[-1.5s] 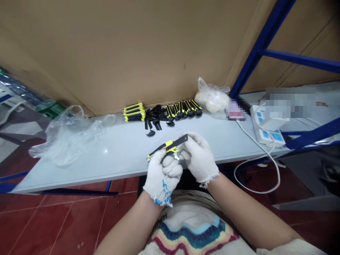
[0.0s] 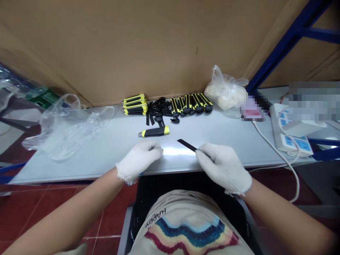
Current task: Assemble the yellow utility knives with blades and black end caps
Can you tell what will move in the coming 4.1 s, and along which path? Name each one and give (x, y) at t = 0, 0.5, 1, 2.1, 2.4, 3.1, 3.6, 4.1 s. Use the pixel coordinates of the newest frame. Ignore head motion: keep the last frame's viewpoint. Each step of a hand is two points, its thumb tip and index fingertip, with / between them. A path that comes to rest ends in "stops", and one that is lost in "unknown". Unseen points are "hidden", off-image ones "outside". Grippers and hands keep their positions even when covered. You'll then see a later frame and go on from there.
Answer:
black knife blade: (188, 145) (182, 155) (179, 164) (193, 151) (188, 188) (182, 189) hidden hidden
left hand: (162, 152)/(157, 157) (167, 130)/(161, 133) (181, 150)/(183, 153) (178, 162)/(172, 168) (180, 167)/(175, 173) (179, 172)/(174, 177) (183, 180)/(179, 188) (181, 194)/(182, 206)
right hand: (198, 152)/(203, 162) (193, 159)/(202, 172) (189, 166)/(199, 176) (200, 159)/(206, 170) (199, 181)/(203, 193) (197, 181)/(190, 184) (195, 174)/(195, 179) (196, 176)/(199, 182)

